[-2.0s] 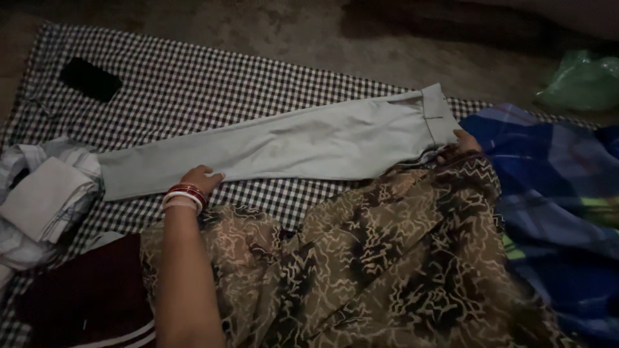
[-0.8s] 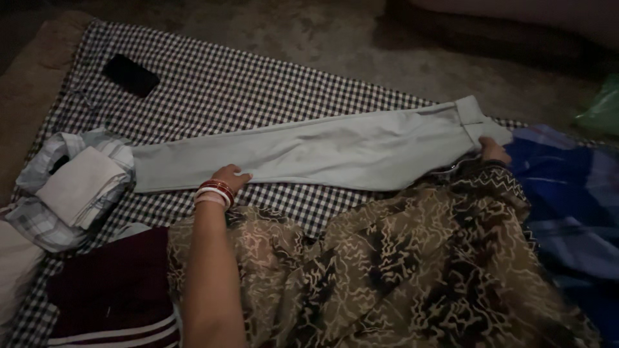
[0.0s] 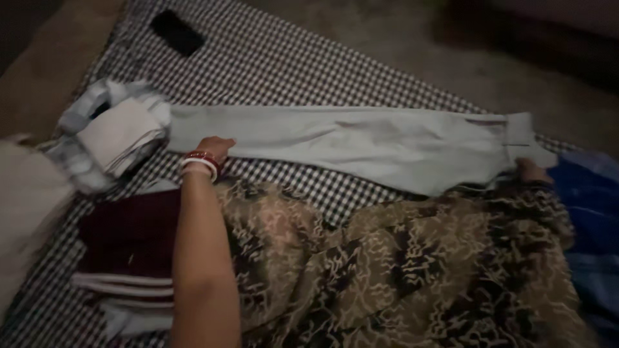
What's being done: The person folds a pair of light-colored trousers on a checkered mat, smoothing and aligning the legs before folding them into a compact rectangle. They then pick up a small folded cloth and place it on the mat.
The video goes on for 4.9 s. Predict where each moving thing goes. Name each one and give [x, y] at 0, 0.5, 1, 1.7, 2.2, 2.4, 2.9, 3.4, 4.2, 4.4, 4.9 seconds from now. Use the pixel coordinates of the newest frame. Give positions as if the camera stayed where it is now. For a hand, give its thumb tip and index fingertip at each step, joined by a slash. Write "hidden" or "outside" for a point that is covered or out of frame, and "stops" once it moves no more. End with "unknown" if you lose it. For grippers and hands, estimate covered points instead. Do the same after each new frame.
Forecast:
light grey trousers: [372, 143] [369, 142] [366, 140] [371, 142] [371, 159] [376, 172] [385, 188] [384, 138] [382, 135] [380, 133] [389, 140]
left hand: [231, 145]/[224, 148] [202, 151]/[206, 158] [198, 132]/[202, 135] [188, 136]/[193, 139] [149, 153]/[147, 154] [140, 162]/[124, 164] [141, 165]/[113, 163] [181, 141]/[166, 141] [244, 162]/[234, 167] [250, 162]/[242, 165] [259, 165]/[250, 161]

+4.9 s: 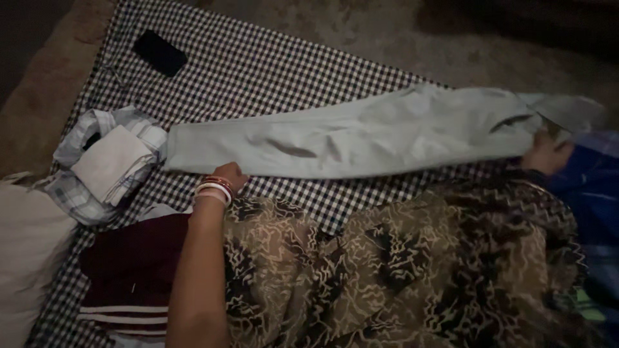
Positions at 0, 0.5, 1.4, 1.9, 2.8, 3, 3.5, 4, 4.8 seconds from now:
light grey trousers: [372, 136] [382, 148] [378, 140] [381, 133] [384, 134] [383, 132] [384, 129] [383, 129] [379, 139]
left hand: [246, 178]/[237, 174] [246, 181]/[237, 179] [260, 168]/[249, 160] [317, 138]/[308, 125] [313, 135]/[294, 119] [310, 134]/[294, 116] [297, 114]/[295, 114] [329, 123]/[314, 97] [272, 134]/[245, 123]
right hand: [546, 123]/[575, 118] [558, 155]/[607, 149] [407, 119]/[415, 104] [398, 108]/[398, 100] [364, 170]/[368, 169] [362, 175]/[365, 171] [357, 171]/[362, 167] [356, 169]/[360, 165] [355, 174]/[358, 170]

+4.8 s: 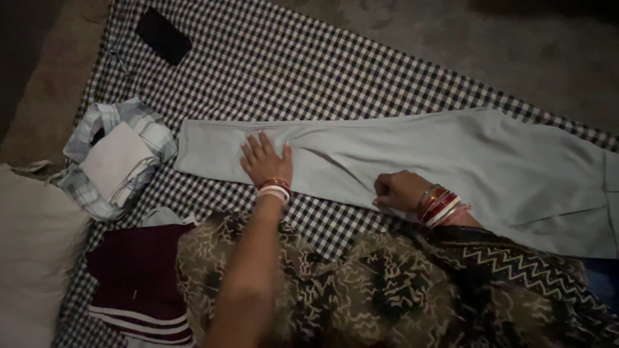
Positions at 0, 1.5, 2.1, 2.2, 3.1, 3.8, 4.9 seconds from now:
light grey trousers: [411, 161] [391, 172] [390, 170] [392, 171] [382, 173] [376, 173] [373, 175]
left hand: [288, 145]/[259, 131] [252, 178]/[244, 177] [258, 155]/[249, 148] [301, 163]/[278, 142] [274, 160]/[266, 150] [166, 159]/[155, 156] [284, 164]/[281, 153]
right hand: [378, 203]/[382, 195] [380, 192]/[389, 184] [381, 191]/[391, 183] [381, 190]/[390, 183] [381, 191]/[389, 185] stops

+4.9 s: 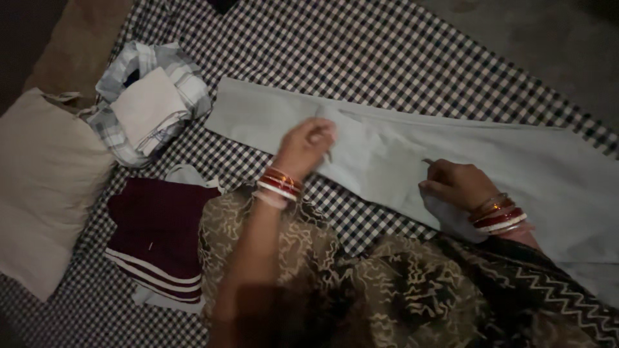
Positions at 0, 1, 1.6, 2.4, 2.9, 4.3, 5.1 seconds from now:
light grey trousers: [426, 169] [447, 165] [455, 168] [479, 172] [488, 174] [472, 170] [468, 176]
left hand: [331, 142]/[329, 128] [429, 201]/[429, 188] [371, 152]/[357, 148] [376, 146]/[358, 142] [377, 146]/[360, 148] [378, 145]/[360, 150] [419, 172]/[418, 147]
right hand: [424, 185]/[431, 183] [429, 168]/[437, 180] [541, 161]/[583, 134] [449, 168]/[476, 133] outside [491, 169]/[507, 166] [509, 159]/[527, 163]

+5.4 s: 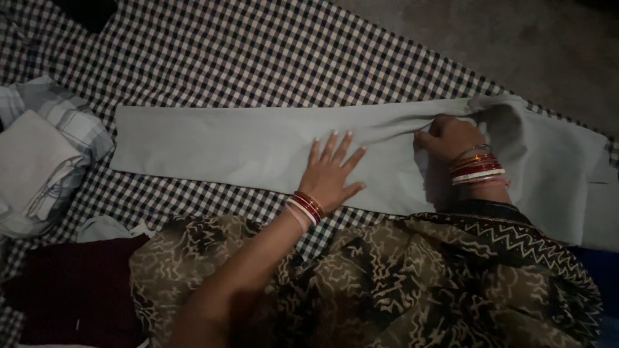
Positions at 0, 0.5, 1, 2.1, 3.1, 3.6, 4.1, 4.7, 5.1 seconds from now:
left hand: [365, 187]/[364, 148] [354, 173]/[341, 131] [339, 155]/[318, 116] [338, 153]/[318, 115] [320, 140]/[295, 107] [315, 152]/[283, 126] [300, 145]/[265, 125] [301, 144]/[267, 126] [303, 144]/[272, 124]
right hand: [417, 136]/[432, 138] [420, 138]/[435, 138] [421, 138]/[435, 139] [421, 136]/[436, 138] [418, 135]/[430, 135] [415, 136]/[427, 134] [336, 171]/[343, 136] [372, 144]/[397, 109] [396, 134]/[424, 107]

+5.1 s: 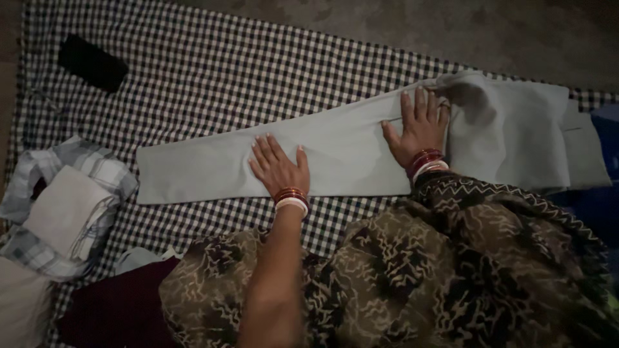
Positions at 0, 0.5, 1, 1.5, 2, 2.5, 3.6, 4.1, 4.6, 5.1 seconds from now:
light grey trousers: [382, 146] [383, 145] [380, 147] [361, 153] [360, 154] [363, 155] [375, 152] [373, 155] [371, 157] [367, 156]
left hand: [299, 148]/[267, 134] [287, 152]/[264, 127] [216, 159]/[189, 135] [205, 153]/[169, 143] [174, 152]/[140, 150] [193, 138]/[158, 131] [321, 167]/[294, 142] [327, 181]/[304, 155] [325, 182]/[304, 156] [323, 178]/[302, 153]
right hand: [386, 123]/[407, 93] [390, 123]/[410, 92] [390, 122]/[412, 89] [388, 126]/[409, 98] [389, 126]/[410, 97] [386, 128]/[406, 96] [380, 129]/[399, 98] [382, 131]/[401, 100] [381, 131]/[399, 101] [375, 131]/[393, 100]

